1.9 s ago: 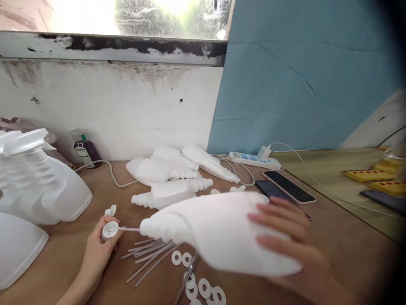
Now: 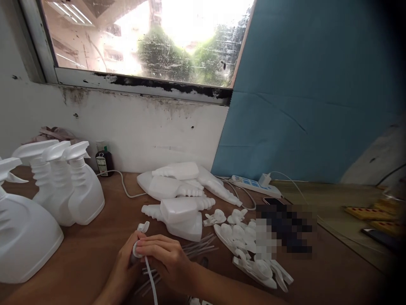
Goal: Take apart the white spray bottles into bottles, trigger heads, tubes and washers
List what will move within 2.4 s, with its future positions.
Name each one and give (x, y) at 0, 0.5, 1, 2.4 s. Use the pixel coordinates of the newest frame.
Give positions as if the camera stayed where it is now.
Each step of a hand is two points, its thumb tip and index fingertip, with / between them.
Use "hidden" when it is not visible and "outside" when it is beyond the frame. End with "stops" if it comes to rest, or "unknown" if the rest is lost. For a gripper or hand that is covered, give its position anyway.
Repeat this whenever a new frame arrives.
white trigger head: (138, 243) (134, 241) (130, 240) (117, 232)
translucent dip tube: (151, 280) (97, 206) (103, 206) (157, 256)
right hand: (146, 257)/(135, 255) (126, 230)/(118, 234) (132, 223)/(126, 223) (191, 267)/(173, 250)

